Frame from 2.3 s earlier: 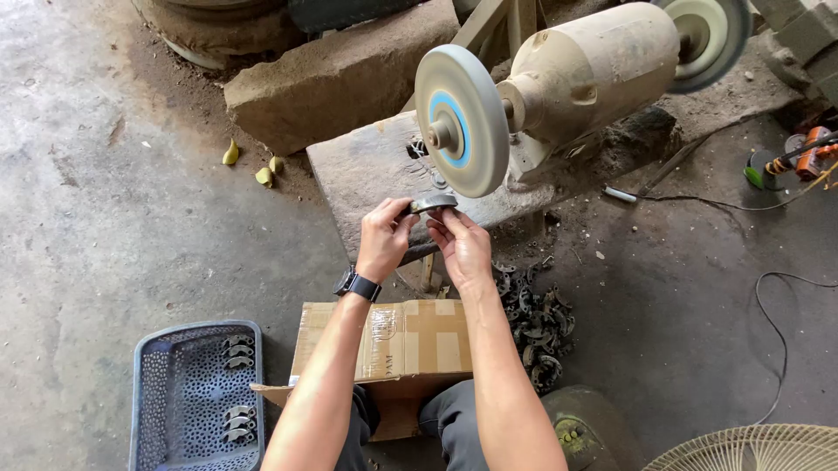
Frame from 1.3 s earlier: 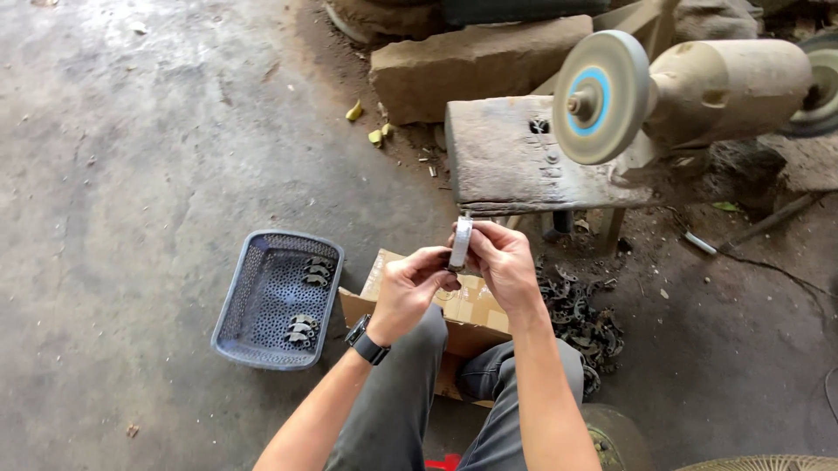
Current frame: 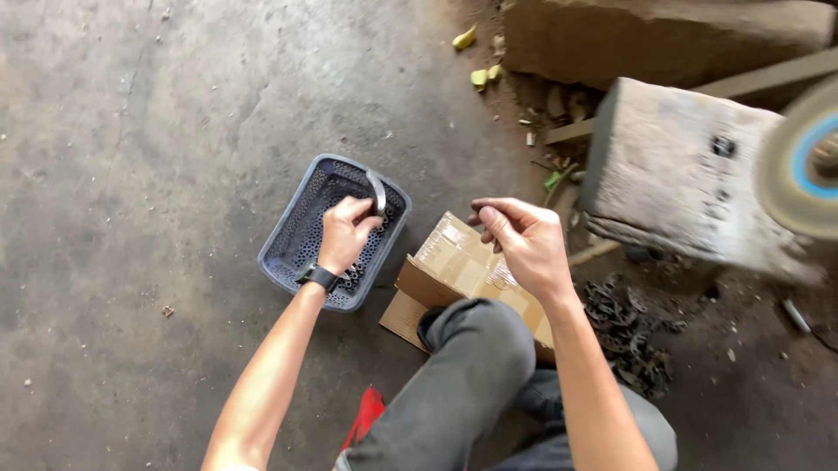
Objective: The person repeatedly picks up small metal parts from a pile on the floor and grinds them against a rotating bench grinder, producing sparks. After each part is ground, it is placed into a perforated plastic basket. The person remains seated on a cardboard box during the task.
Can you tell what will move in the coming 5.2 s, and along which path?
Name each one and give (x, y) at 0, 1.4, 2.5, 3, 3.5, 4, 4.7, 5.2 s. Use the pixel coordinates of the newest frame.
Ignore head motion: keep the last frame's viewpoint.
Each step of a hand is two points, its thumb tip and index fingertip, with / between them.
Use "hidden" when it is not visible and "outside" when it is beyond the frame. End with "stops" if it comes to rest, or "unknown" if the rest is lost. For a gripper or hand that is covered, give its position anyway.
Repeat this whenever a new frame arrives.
curved metal brake shoe: (377, 192) hidden hidden (358, 217) stops
curved metal brake shoe: hidden hidden hidden (682, 315) (693, 241) (671, 219) (667, 208) (675, 218)
left hand: (378, 220)/(374, 205) (633, 278)/(641, 260) (707, 345)/(714, 326) (674, 330)/(678, 310) (666, 243)/(675, 235) (671, 216)/(670, 211) (675, 205)/(676, 200) (677, 215)/(678, 210)
right hand: (483, 212)/(474, 203) (654, 282)/(639, 281) (587, 334)/(590, 339) (672, 320)/(688, 311) (691, 252)/(690, 241) (673, 232)/(670, 223) (673, 225)/(670, 216) (691, 231)/(689, 219)

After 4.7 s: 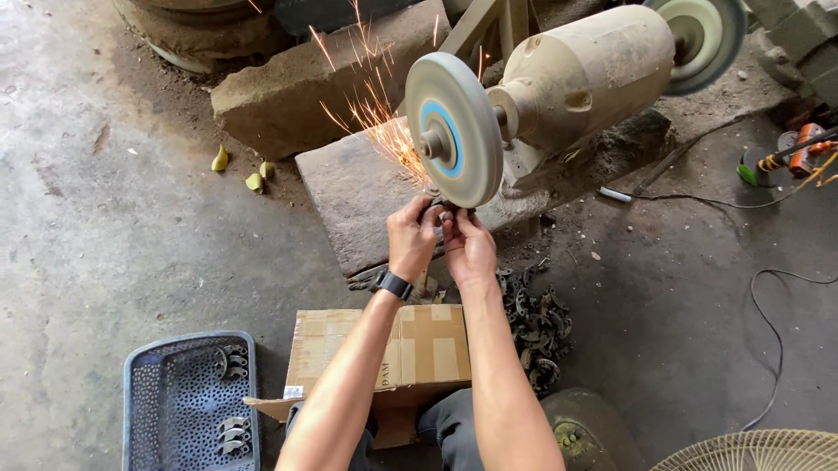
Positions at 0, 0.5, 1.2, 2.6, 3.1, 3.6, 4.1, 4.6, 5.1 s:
left hand: (435, 206)/(434, 201) (443, 213)/(442, 208) (435, 216)/(436, 211) (432, 223)/(430, 212) (423, 227)/(420, 219) (422, 227)/(423, 215) (413, 225)/(415, 215) (414, 230)/(416, 223) (418, 224)/(418, 214)
right hand: (464, 209)/(459, 202) (472, 210)/(467, 200) (464, 206)/(460, 198) (458, 207)/(454, 201) (446, 206)/(441, 200) stops

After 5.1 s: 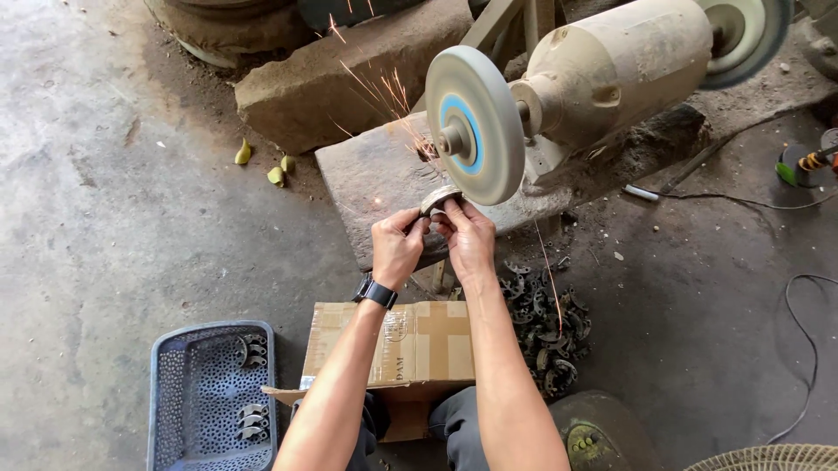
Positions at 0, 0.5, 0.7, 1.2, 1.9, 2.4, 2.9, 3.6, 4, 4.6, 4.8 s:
curved metal brake shoe: (440, 198) (437, 198) (438, 200) (437, 194) (455, 205) (447, 202) (478, 206) (448, 203) (450, 205) (452, 199) (443, 198)
left hand: (424, 219)/(424, 208) (417, 217)/(417, 206) (424, 219)/(424, 209) (417, 212)/(416, 200) (442, 218)/(444, 209) (435, 227)/(434, 216) (456, 208)/(457, 207) (441, 226)/(446, 225) (423, 221)/(431, 207) (429, 216)/(435, 201) (419, 218)/(423, 205)
right hand: (450, 202)/(445, 194) (449, 205)/(441, 198) (455, 204)/(448, 197) (448, 199)/(440, 193) (477, 206)/(470, 201) (463, 202)/(454, 196) (491, 216)/(479, 213) (468, 202)/(459, 203) (465, 210)/(458, 204) (468, 203)/(463, 197) (460, 202)/(452, 196)

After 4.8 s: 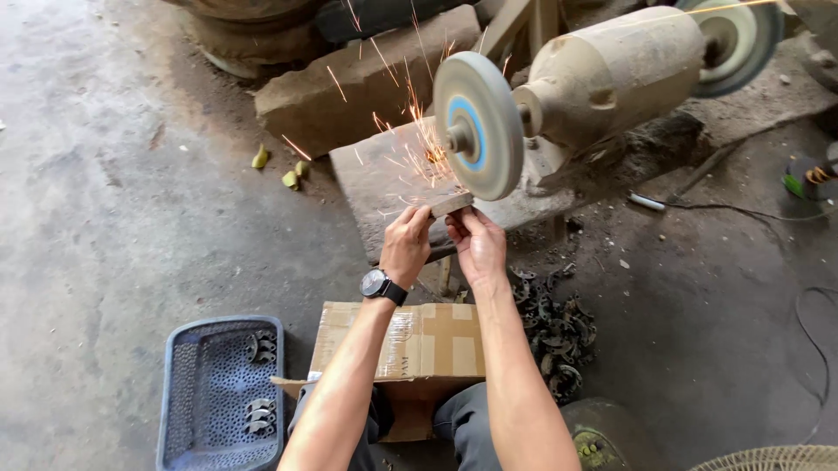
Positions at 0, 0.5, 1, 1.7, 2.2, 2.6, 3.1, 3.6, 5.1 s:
curved metal brake shoe: (450, 204) (424, 231) (291, 312) (243, 381) (228, 336) (215, 349) stops
left hand: (427, 222)/(431, 210) (415, 268)/(418, 250) (306, 348)/(299, 330) (263, 387)/(256, 388) (245, 337)/(238, 339) (217, 352)/(212, 352) (421, 312)/(424, 298) (545, 326)/(540, 312) (498, 296)/(491, 287)
right hand: (466, 208)/(459, 202) (436, 222)/(421, 223) (309, 310)/(304, 308) (280, 311)/(279, 308) (288, 306)/(289, 305) (283, 307)/(282, 305) (456, 309)/(450, 308) (558, 310)/(554, 314) (528, 281)/(527, 263)

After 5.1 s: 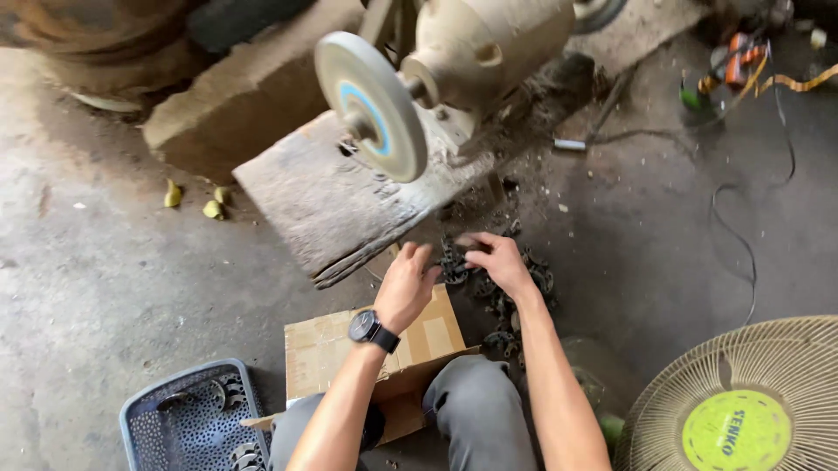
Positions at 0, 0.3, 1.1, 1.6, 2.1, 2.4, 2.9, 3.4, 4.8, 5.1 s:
curved metal brake shoe: (467, 245) (442, 232) (406, 202) (402, 203) (399, 201) (387, 201) (396, 206) (376, 200) (393, 207) (371, 204)
left hand: (438, 274)/(430, 267) (423, 254)/(423, 249) (390, 211)/(390, 207) (389, 205)/(387, 202) (388, 205)/(386, 200) (378, 213)/(377, 210) (386, 209)/(383, 203) (358, 221)/(357, 212) (385, 217)/(383, 209) (355, 229)/(356, 220)
right hand: (470, 252)/(466, 235) (447, 247)/(442, 223) (421, 205)/(415, 200) (421, 204)/(416, 198) (419, 203)/(415, 196) (407, 200)/(402, 195) (417, 200)/(412, 196) (391, 203)/(386, 195) (414, 201)/(411, 194) (384, 208)/(379, 202)

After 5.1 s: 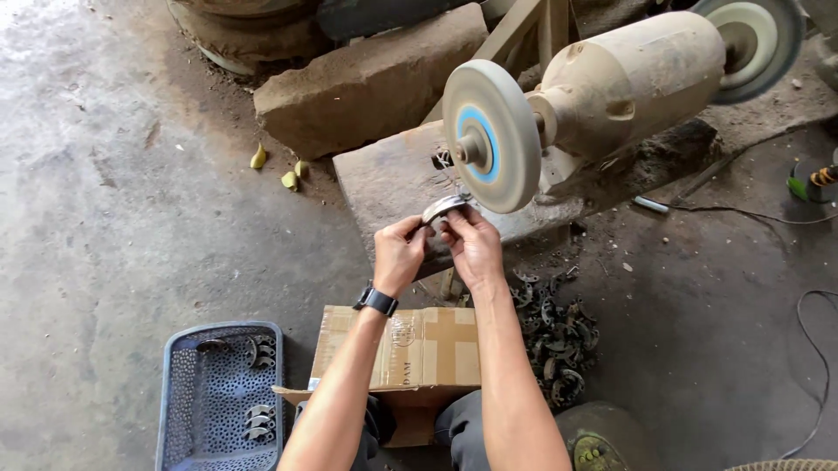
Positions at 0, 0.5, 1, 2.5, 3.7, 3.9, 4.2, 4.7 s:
left hand: (425, 227)/(428, 218) (440, 229)/(441, 222) (434, 223)/(433, 217) (438, 225)/(438, 217) (430, 216)/(429, 207) (414, 219)/(417, 207) (434, 224)/(436, 214) (449, 218)/(447, 209)
right hand: (456, 212)/(452, 205) (465, 211)/(462, 203) (461, 208)/(457, 201) (465, 211)/(461, 203) (462, 210)/(456, 204) (452, 211)/(446, 204) (466, 213)/(462, 206) (478, 211)/(473, 205)

